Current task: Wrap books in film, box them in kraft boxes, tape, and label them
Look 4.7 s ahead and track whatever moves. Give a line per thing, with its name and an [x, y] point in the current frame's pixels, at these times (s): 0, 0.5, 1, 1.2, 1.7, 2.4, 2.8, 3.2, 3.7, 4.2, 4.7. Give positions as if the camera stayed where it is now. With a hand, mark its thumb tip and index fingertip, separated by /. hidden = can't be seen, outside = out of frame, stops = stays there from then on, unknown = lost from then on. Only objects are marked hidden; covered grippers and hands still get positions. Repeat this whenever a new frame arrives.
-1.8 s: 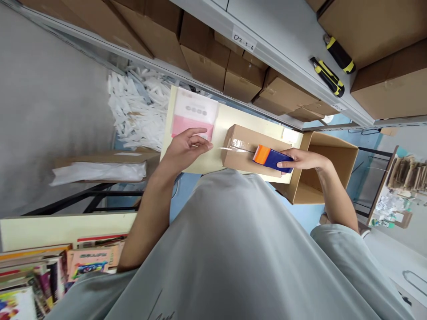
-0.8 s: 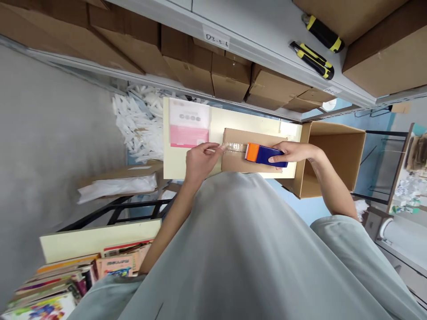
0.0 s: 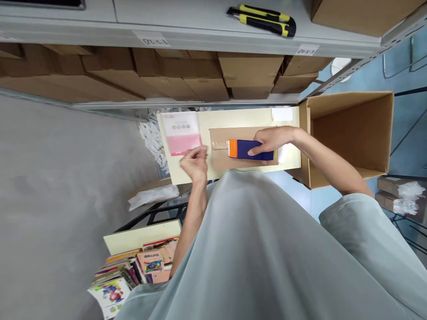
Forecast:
small kraft cardboard box: [239, 148] [252, 153] [245, 150] [236, 150] [235, 150] [231, 151] [228, 150] [231, 150] [233, 150] [229, 151] [229, 151]
blue and orange tape dispenser: [251, 149] [274, 149] [263, 153] [278, 146] [301, 145] [298, 141] [297, 139] [286, 143] [284, 132] [212, 25] outside
left hand: [199, 149]/[201, 149] [259, 176]/[243, 134] [235, 170]/[227, 134] [223, 172]/[213, 137] [223, 176]/[214, 137] [221, 174]/[207, 138] [221, 173]/[205, 139] [220, 174]/[209, 139] [218, 172]/[212, 138] [243, 113]/[222, 47] [211, 104]/[189, 68]
right hand: [249, 161]/[267, 159] [273, 158]/[283, 156] [263, 162]/[275, 160] [277, 155]/[288, 153] [304, 152]/[312, 152] [305, 148]/[305, 150] [300, 144]/[304, 149] [285, 150]/[294, 153] [284, 138]/[289, 136] [228, 54]/[226, 42] outside

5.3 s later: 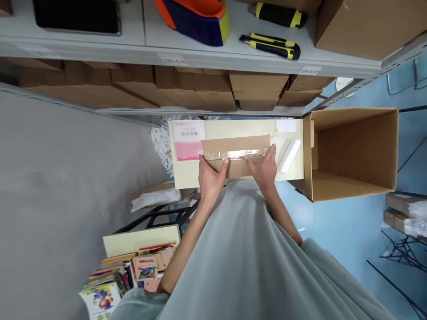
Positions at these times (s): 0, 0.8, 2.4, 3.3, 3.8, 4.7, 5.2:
small kraft cardboard box: [236, 156] [238, 157] [228, 153] [221, 149] [228, 153] [230, 152] [225, 153]
left hand: [226, 161]/[203, 152] [218, 156]/[215, 159] [200, 142]/[201, 139] [210, 159]/[213, 155] [220, 178]/[217, 169] [175, 150]/[172, 145] [185, 144]/[177, 143]
right hand: [247, 155]/[273, 143] [249, 152]/[273, 140] [255, 140]/[258, 140] [243, 145]/[241, 139] [246, 128]/[253, 125] [252, 140]/[262, 142] [239, 159]/[248, 163]

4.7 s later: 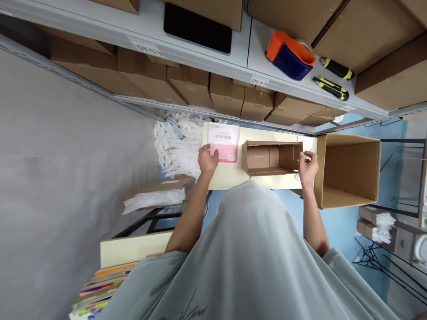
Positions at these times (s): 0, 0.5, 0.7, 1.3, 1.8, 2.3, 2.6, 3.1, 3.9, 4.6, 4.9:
small kraft cardboard box: [272, 158] [271, 159] [271, 159] [319, 163] [319, 163] [319, 163] [319, 163] [300, 166] [300, 163] [294, 163] [287, 160]
film-wrapped pink and white books: [223, 143] [224, 142] [222, 141] [265, 141] [313, 152] [273, 159] [268, 162] [273, 157] [275, 156] [275, 156] hidden
left hand: [216, 151]/[211, 145] [219, 146]/[212, 144] [218, 145]/[211, 145] [259, 155]/[240, 147] [309, 160]/[318, 143] [266, 159]/[265, 159] [263, 163]/[262, 163] [259, 167]/[263, 158] [269, 173]/[260, 160] [264, 161]/[248, 146] [258, 158]/[253, 150]
right hand: [302, 151]/[303, 153] [295, 165]/[294, 169] [293, 163]/[290, 166] [294, 160]/[276, 147] [317, 153]/[306, 152] [281, 158]/[275, 158] [276, 163]/[272, 161] [290, 158]/[286, 148] [292, 143]/[296, 133] [292, 144]/[286, 144] [289, 154]/[288, 151]

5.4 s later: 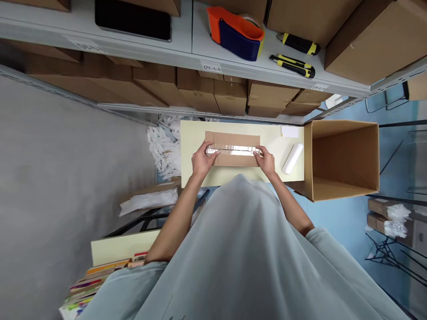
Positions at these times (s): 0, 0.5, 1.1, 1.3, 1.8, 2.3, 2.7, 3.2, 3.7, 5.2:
small kraft cardboard box: [233, 149] [231, 147] [229, 148] [202, 145] stops
blue and orange tape dispenser: [236, 34] [236, 34] [236, 34] [236, 34] [234, 29] [222, 136] [204, 153] [202, 163] [209, 173] [217, 146]
left hand: [218, 151]/[213, 143] [217, 149]/[214, 143] [218, 139]/[214, 132] [222, 95]/[222, 87] [223, 102]/[226, 94] [222, 155]/[221, 151] [172, 162]/[177, 147] [165, 156]/[172, 153] [186, 159]/[191, 160] [200, 146]/[199, 149]
right hand: [255, 152]/[255, 148] [255, 150]/[255, 147] [254, 132]/[256, 129] [246, 73]/[248, 59] [236, 50]/[240, 38] [220, 152]/[223, 142] [198, 169]/[205, 159] [198, 181]/[212, 172] [205, 186]/[219, 183] [214, 154]/[232, 155]

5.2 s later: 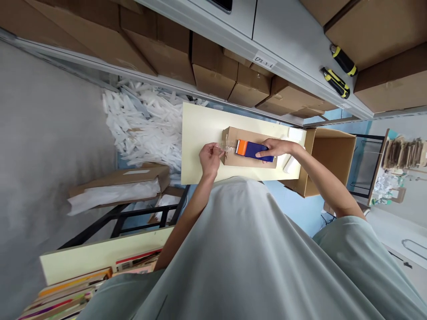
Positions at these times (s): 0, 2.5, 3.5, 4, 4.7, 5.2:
small kraft cardboard box: [248, 148] [247, 147] [279, 156] [264, 150] [263, 149] [258, 150]
blue and orange tape dispenser: [255, 151] hidden [297, 33] [298, 51] stops
left hand: [219, 142]/[217, 145] [221, 142]/[215, 138] [300, 108]/[305, 85] [233, 150]/[221, 139] [249, 145]/[230, 136] [241, 142]/[215, 130]

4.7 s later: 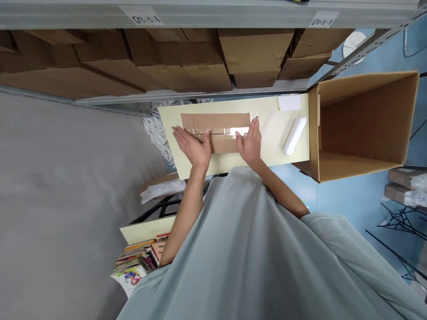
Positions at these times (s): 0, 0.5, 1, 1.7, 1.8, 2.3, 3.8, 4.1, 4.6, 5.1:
small kraft cardboard box: [217, 132] [216, 134] [217, 133] [194, 116] [197, 119] [196, 127] stops
blue and orange tape dispenser: outside outside outside outside outside outside [257, 130] [260, 137] [255, 145] [251, 145]
left hand: [210, 131]/[189, 126] [199, 129]/[171, 124] [175, 135]/[181, 136] [172, 137]/[168, 131] [175, 142]/[171, 138] [170, 150]/[169, 145] [239, 152]/[240, 152] [239, 159]/[239, 162] [233, 162]/[232, 161] [231, 168]/[228, 169]
right hand: [236, 131]/[249, 117] [245, 128]/[255, 118] [246, 127]/[253, 119] [238, 130]/[244, 127] [237, 138]/[241, 136] [233, 153]/[236, 142] [258, 146]/[253, 139] [263, 159]/[257, 150] [259, 170]/[253, 157] [255, 172]/[250, 158]

